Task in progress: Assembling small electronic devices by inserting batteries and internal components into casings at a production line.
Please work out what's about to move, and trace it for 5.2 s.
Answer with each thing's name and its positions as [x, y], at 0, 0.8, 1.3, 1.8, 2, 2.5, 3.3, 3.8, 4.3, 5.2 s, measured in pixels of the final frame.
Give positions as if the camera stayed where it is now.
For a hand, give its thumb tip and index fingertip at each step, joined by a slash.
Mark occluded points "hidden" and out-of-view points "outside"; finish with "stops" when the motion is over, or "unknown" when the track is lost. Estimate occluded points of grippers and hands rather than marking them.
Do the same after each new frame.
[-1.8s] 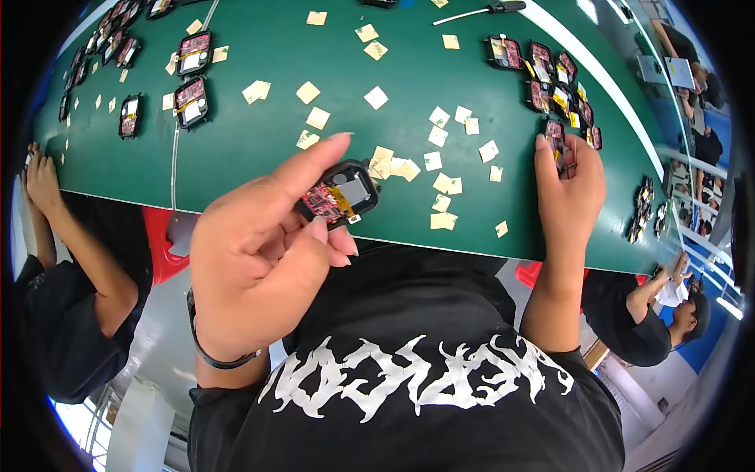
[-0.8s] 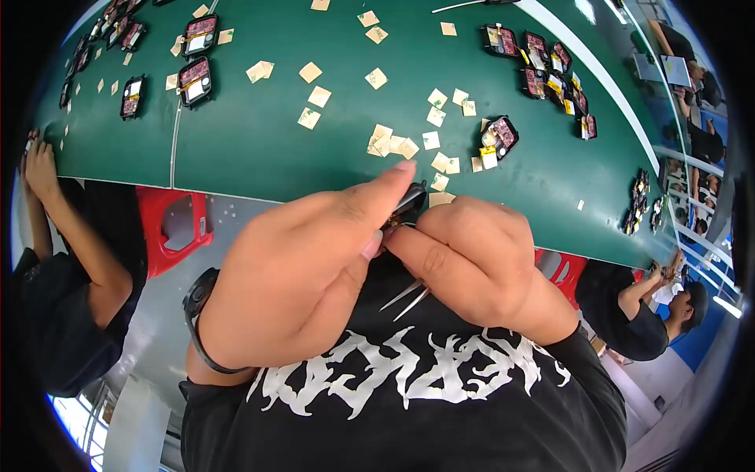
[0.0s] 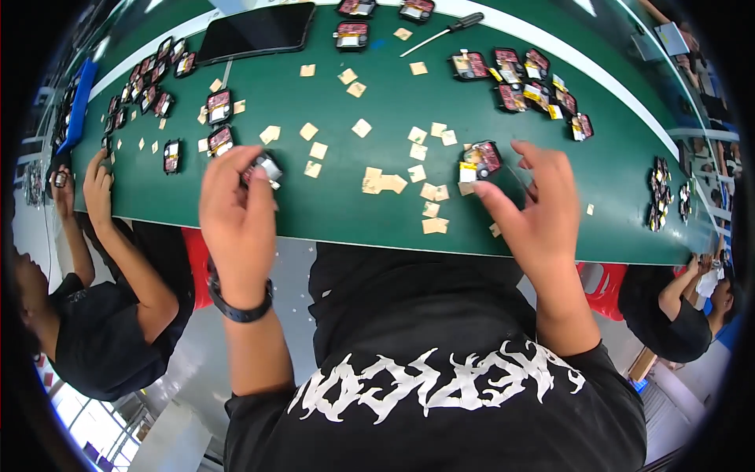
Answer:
black device casing with red circuit board: [263, 171] [206, 116] stops
black device casing with red circuit board: [480, 160] [467, 137] [450, 168] [435, 162] [436, 160] [441, 161] [448, 167] [462, 173] [455, 173] [453, 184]
metal tweezers: [519, 179] [483, 151] [470, 195] [473, 171] [467, 171] [475, 172] [479, 173] [485, 178] [493, 183] [493, 171]
left hand: [258, 172]/[259, 148] [382, 178]/[361, 132] [452, 175]/[448, 141] [434, 168]/[431, 150] [435, 171]/[429, 146] [434, 173]/[433, 150] [439, 175]/[440, 157] [447, 185]/[451, 172] [435, 184]/[442, 170] [445, 204]/[450, 179]
right hand: [478, 189]/[511, 148] [461, 163]/[484, 128] [452, 187]/[472, 149] [471, 187]/[469, 194] [462, 184]/[466, 188] [463, 185]/[470, 182] [461, 185]/[476, 183] [473, 174]/[478, 157] [466, 197]/[478, 186] [453, 184]/[467, 182]

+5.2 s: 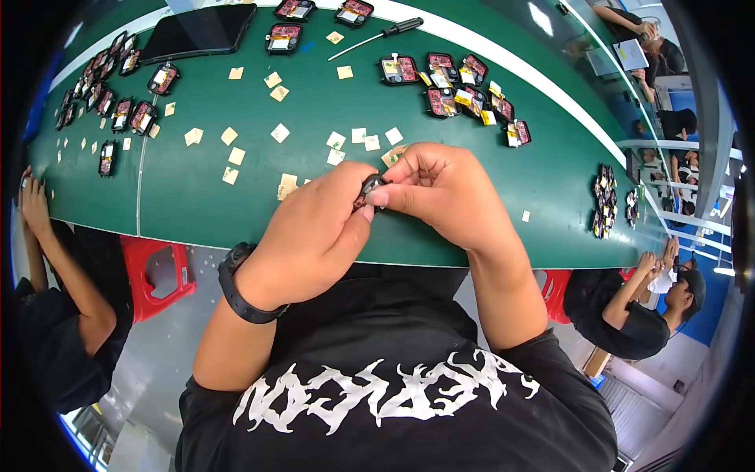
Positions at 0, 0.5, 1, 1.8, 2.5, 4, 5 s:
black device casing with red circuit board: [369, 191] [362, 192] [368, 195] [132, 148] stops
black device casing with red circuit board: [398, 70] [398, 70] [398, 70] [399, 70] [325, 167] [344, 192] [331, 161]
metal tweezers: [418, 178] [419, 187] [424, 181] hidden hidden [391, 190] [372, 210]
left hand: [365, 213]/[371, 186] [361, 205]/[370, 182] [350, 214]/[377, 168] [128, 153]/[123, 142] [309, 166]/[355, 145] [340, 192]/[364, 187] [318, 178]/[347, 146]
right hand: [374, 191]/[389, 190] [374, 196]/[394, 205] [383, 197]/[390, 198] [428, 107]/[424, 74] [396, 140]/[392, 147] [372, 203]/[395, 200] [349, 206]/[353, 184]

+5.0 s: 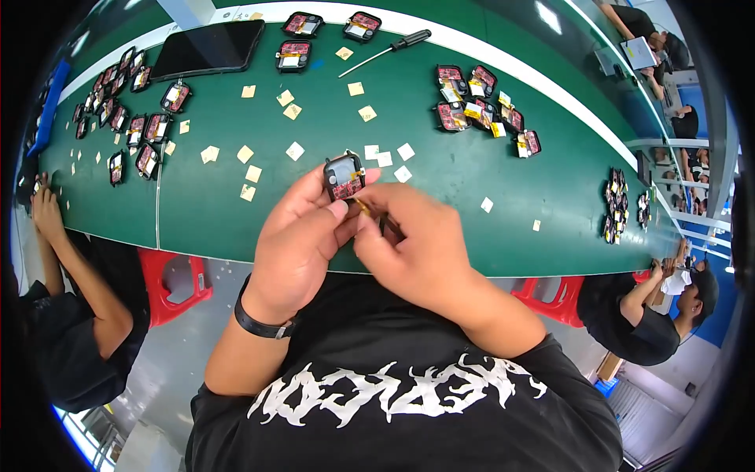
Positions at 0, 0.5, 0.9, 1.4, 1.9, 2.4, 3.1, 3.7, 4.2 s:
black device casing with red circuit board: [344, 177] [353, 195] [360, 201] [361, 207] [361, 209] [353, 203] [365, 209] [366, 221] [367, 224]
metal tweezers: [385, 224] [411, 211] [434, 201] [427, 187] [419, 173] [409, 175] [412, 179] [414, 191] hidden
left hand: [332, 196]/[359, 162] [352, 204]/[364, 174] [358, 207]/[372, 187] [364, 217]/[382, 192] [361, 221]/[383, 204] [358, 204]/[361, 186] [366, 212]/[361, 182] [350, 236]/[366, 187] [356, 245]/[374, 188]
right hand: [362, 220]/[366, 200] [377, 221]/[378, 200] [389, 209]/[391, 198] [381, 211]/[383, 198] [366, 199]/[380, 191] [374, 194]/[372, 190] [384, 194]/[386, 203] [390, 208]/[387, 212] [453, 222]/[440, 198]

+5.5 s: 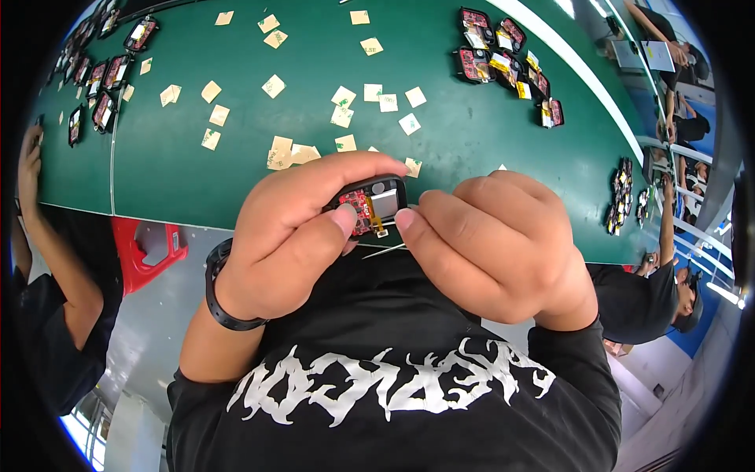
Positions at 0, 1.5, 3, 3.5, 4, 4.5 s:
black device casing with red circuit board: [370, 205] [382, 212] [379, 210] [380, 215] stops
metal tweezers: [390, 240] [397, 245] [389, 246] [388, 252] [387, 250] [386, 257]
right hand: [436, 233]/[423, 216] [451, 243]/[439, 226] [438, 245]/[425, 223] [440, 256]/[427, 229] [434, 251]/[425, 228] [432, 259]/[427, 234]

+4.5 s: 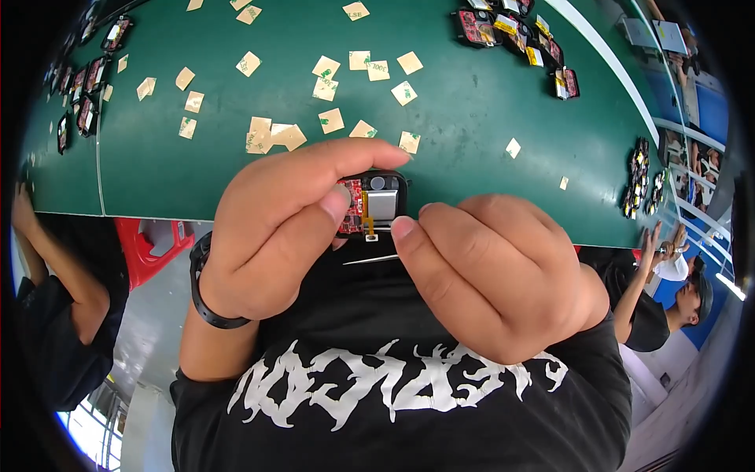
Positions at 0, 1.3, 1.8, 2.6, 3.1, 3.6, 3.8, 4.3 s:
black device casing with red circuit board: [370, 203] [260, 220] [233, 256] [181, 209] [87, 90] [57, 105] [57, 105] hidden
black device casing with red circuit board: outside outside outside outside [437, 16] [367, 71] [306, 150] [323, 138]
metal tweezers: [379, 247] [319, 281] [261, 298] [271, 265] outside [403, 157] [341, 253] [377, 134]
left hand: [332, 200]/[379, 162] [244, 240]/[289, 160] [214, 287]/[240, 198] [171, 222]/[193, 166] [93, 99]/[92, 75] [105, 78]/[105, 50] [281, 152]/[308, 89] [325, 154]/[322, 102]
right hand: [433, 247]/[425, 221] [376, 278]/[353, 251] [315, 296]/[288, 276] [339, 271]/[324, 235] outside [375, 124]/[436, 113] [337, 197]/[342, 187] [398, 156]/[405, 146]

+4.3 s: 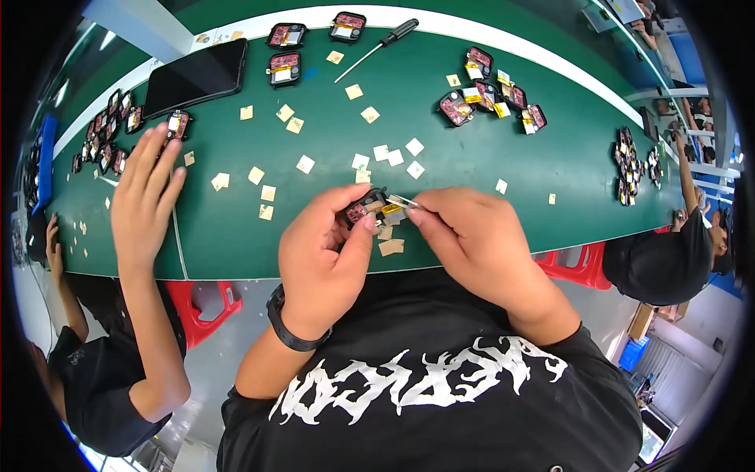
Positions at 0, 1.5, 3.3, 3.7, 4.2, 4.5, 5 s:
metal tweezers: [403, 202] [407, 206] [422, 211] [424, 198] [417, 192] [421, 194] [423, 188]
left hand: [371, 220]/[362, 184] [372, 220]/[370, 197] [366, 222]/[365, 202] [367, 223]/[365, 196] [367, 220]/[362, 182] [372, 227]/[371, 193] [358, 229]/[369, 186]
right hand: [419, 214]/[423, 206] [401, 222]/[416, 222] [388, 214]/[386, 213] [379, 210]/[382, 210] [376, 210]/[384, 214] [384, 216]/[394, 222] [382, 209]/[395, 215]

